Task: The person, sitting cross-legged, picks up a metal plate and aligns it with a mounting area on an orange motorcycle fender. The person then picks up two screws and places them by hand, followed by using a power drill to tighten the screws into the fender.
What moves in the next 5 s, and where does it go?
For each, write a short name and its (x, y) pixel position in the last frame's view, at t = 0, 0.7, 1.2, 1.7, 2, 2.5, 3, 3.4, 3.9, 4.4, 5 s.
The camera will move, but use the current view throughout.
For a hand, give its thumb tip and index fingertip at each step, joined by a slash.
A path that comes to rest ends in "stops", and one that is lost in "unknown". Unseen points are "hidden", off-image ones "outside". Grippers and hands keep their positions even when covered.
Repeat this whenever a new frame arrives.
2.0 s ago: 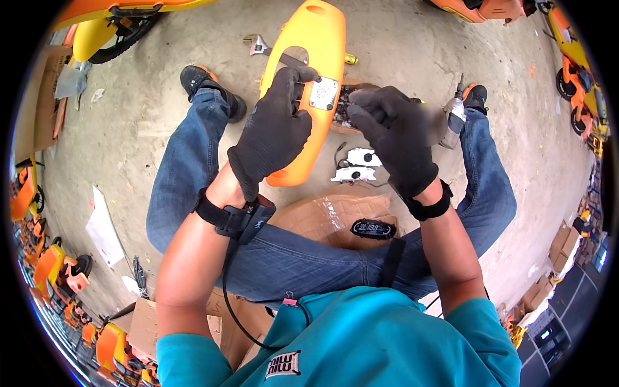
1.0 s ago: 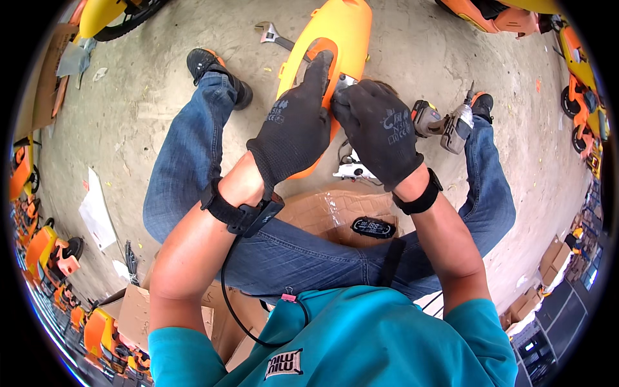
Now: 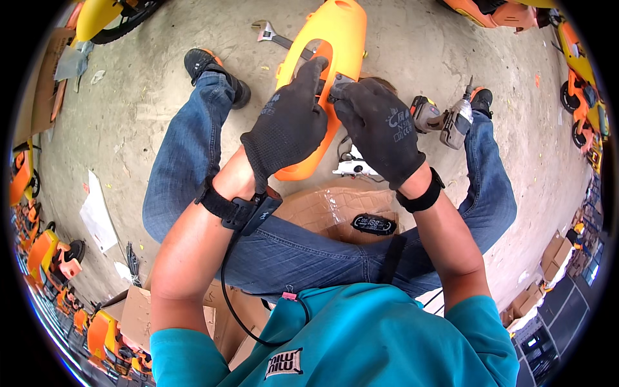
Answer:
orange plastic fender: (324, 82) (322, 83) (321, 80) (315, 75) (312, 70) (295, 47) stops
small metal plate: (342, 83) (340, 83) (340, 82) (331, 79) (328, 71) (311, 52) (316, 56) stops
grey cordless power drill: (444, 121) (444, 121) (444, 121) (445, 121) (452, 111) (471, 113) (414, 162) (401, 164) (410, 159) stops
left hand: (309, 107)/(321, 71) (314, 108)/(319, 67) (315, 104)/(322, 64) (315, 95)/(322, 59) (317, 93)/(314, 59) (297, 73)/(296, 30) (297, 79)/(297, 35) (298, 81)/(301, 37) stops
right hand: (345, 106)/(344, 97) (339, 106)/(341, 101) (389, 132)/(395, 129) (420, 121)/(435, 115) (444, 110)/(450, 104) (452, 111)/(448, 89) (396, 166)/(400, 136) (388, 167)/(385, 141) (385, 164)/(388, 136) (387, 169)/(388, 140) (380, 191)/(370, 168)

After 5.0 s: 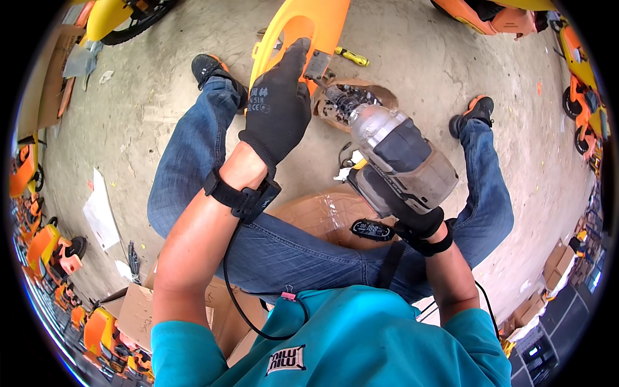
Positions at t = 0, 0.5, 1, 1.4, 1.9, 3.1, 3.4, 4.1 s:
orange plastic fender: (298, 56) (303, 63) (303, 67) (305, 72) (307, 80) (300, 118) (298, 134) (293, 102)
small metal plate: (317, 66) (320, 74) (320, 79) (321, 88) (323, 95) (315, 140) (308, 156) (302, 114)
grey cordless power drill: (399, 158) (394, 161) (394, 163) (389, 167) (388, 173) (391, 188) (393, 186) (464, 133)
left hand: (298, 87)/(304, 45) (299, 90)/(311, 47) (299, 98)/(320, 46) (298, 101)/(321, 50) (300, 101)/(326, 57) (303, 130)/(338, 97) (307, 151)/(327, 130) (289, 111)/(294, 93)
right hand: (378, 195)/(368, 173) (368, 220)/(366, 174) (369, 221)/(365, 175) (370, 206)/(371, 165) (374, 194)/(378, 155) (380, 200)/(377, 166) (391, 192)/(377, 166) (441, 142)/(446, 119)

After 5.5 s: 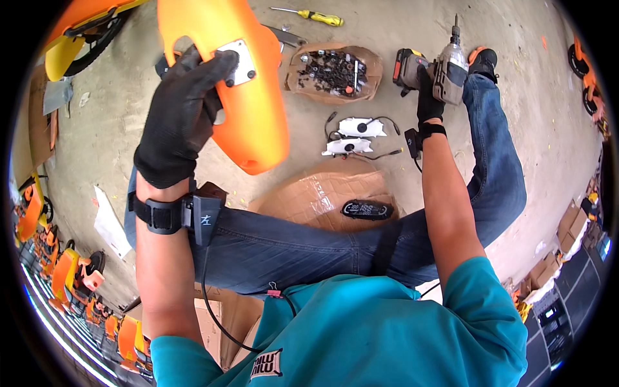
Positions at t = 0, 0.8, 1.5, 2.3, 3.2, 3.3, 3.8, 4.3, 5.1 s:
orange plastic fender: (222, 73) (228, 80) (221, 90) (219, 94) (217, 93) (218, 94) (222, 92) stops
small metal plate: (236, 63) (237, 75) (231, 90) (229, 94) (229, 92) (230, 92) (234, 91) stops
left hand: (227, 55)/(237, 54) (201, 103)/(227, 70) (210, 126)/(219, 87) (208, 126)/(216, 91) (212, 125)/(213, 85) (210, 128)/(213, 87) (210, 121)/(218, 86) (217, 120)/(225, 89) (227, 90)/(234, 72)
right hand: (422, 69)/(431, 62) (335, 86)/(334, 77) (351, 76)/(352, 77) (351, 71)/(350, 69) (353, 74)/(354, 73) (356, 79)/(358, 80) (350, 74)/(351, 72) (345, 70)/(345, 71) (342, 69)/(337, 65)

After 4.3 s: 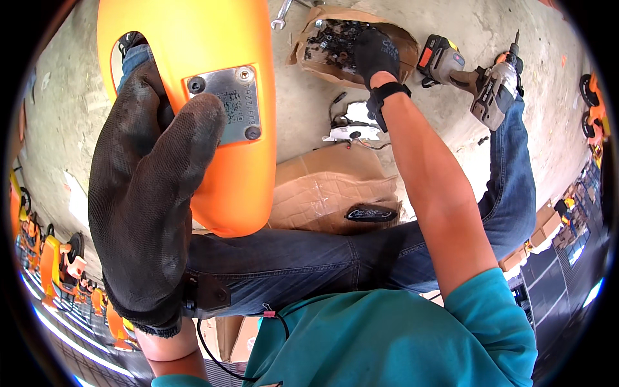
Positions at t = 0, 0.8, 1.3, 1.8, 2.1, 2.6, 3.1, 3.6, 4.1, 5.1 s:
orange plastic fender: (201, 106) (201, 111) (235, 82) (265, 110) (267, 110) (288, 120) (307, 76) (301, 83) (287, 85) (281, 84)
small metal plate: (224, 106) (230, 111) (281, 83) (322, 123) (328, 117) (342, 138) (346, 128) (346, 137) (331, 136) (325, 107)
left hand: (196, 159)/(205, 101) (211, 120)/(222, 65) (304, 117)/(269, 86) (360, 152)/(332, 111) (361, 147)/(330, 109) (357, 153)/(340, 120) (336, 139)/(324, 92) (340, 152)/(335, 88) (328, 142)/(321, 96) (310, 118)/(301, 76)
right hand: (360, 41)/(358, 41) (371, 49)/(363, 42) (349, 106)/(340, 87) (365, 167)/(338, 139) (382, 191)/(340, 153) (432, 168)/(416, 136) (390, 135)/(406, 107) (386, 126)/(406, 113) (374, 128)/(360, 128) (375, 113)/(352, 118)

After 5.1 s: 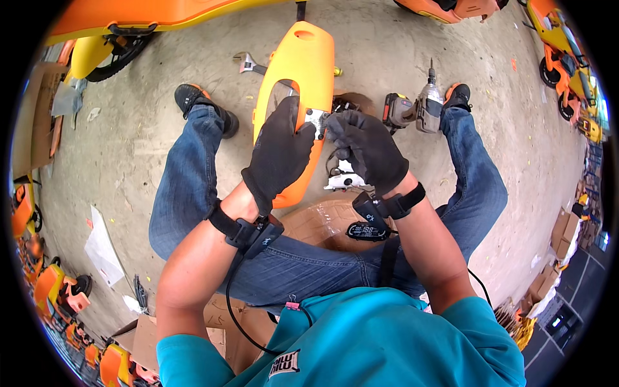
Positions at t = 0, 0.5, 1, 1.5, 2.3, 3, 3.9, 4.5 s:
orange plastic fender: (294, 114) (290, 112) (282, 104) (286, 87) (295, 87) (292, 89) (289, 76) (286, 79)
small metal plate: (314, 124) (310, 119) (301, 108) (306, 89) (313, 91) (310, 92) stops
grey cordless power drill: (418, 109) (418, 109) (413, 112) (445, 97) (444, 142) (428, 150) (427, 146) (417, 148)
left hand: (308, 127)/(303, 112) (310, 122)/(306, 111) (306, 108)/(303, 103) (302, 94)/(300, 89) (308, 95)/(300, 84) (310, 97)/(298, 89) (309, 104)/(301, 74) (305, 107)/(299, 78)
right hand: (333, 115)/(327, 126) (372, 134)/(375, 134) (404, 123)/(408, 113) (433, 99)/(433, 85) (422, 155)/(419, 128) (400, 166)/(396, 147) (407, 165)/(404, 142) (399, 177)/(393, 154)

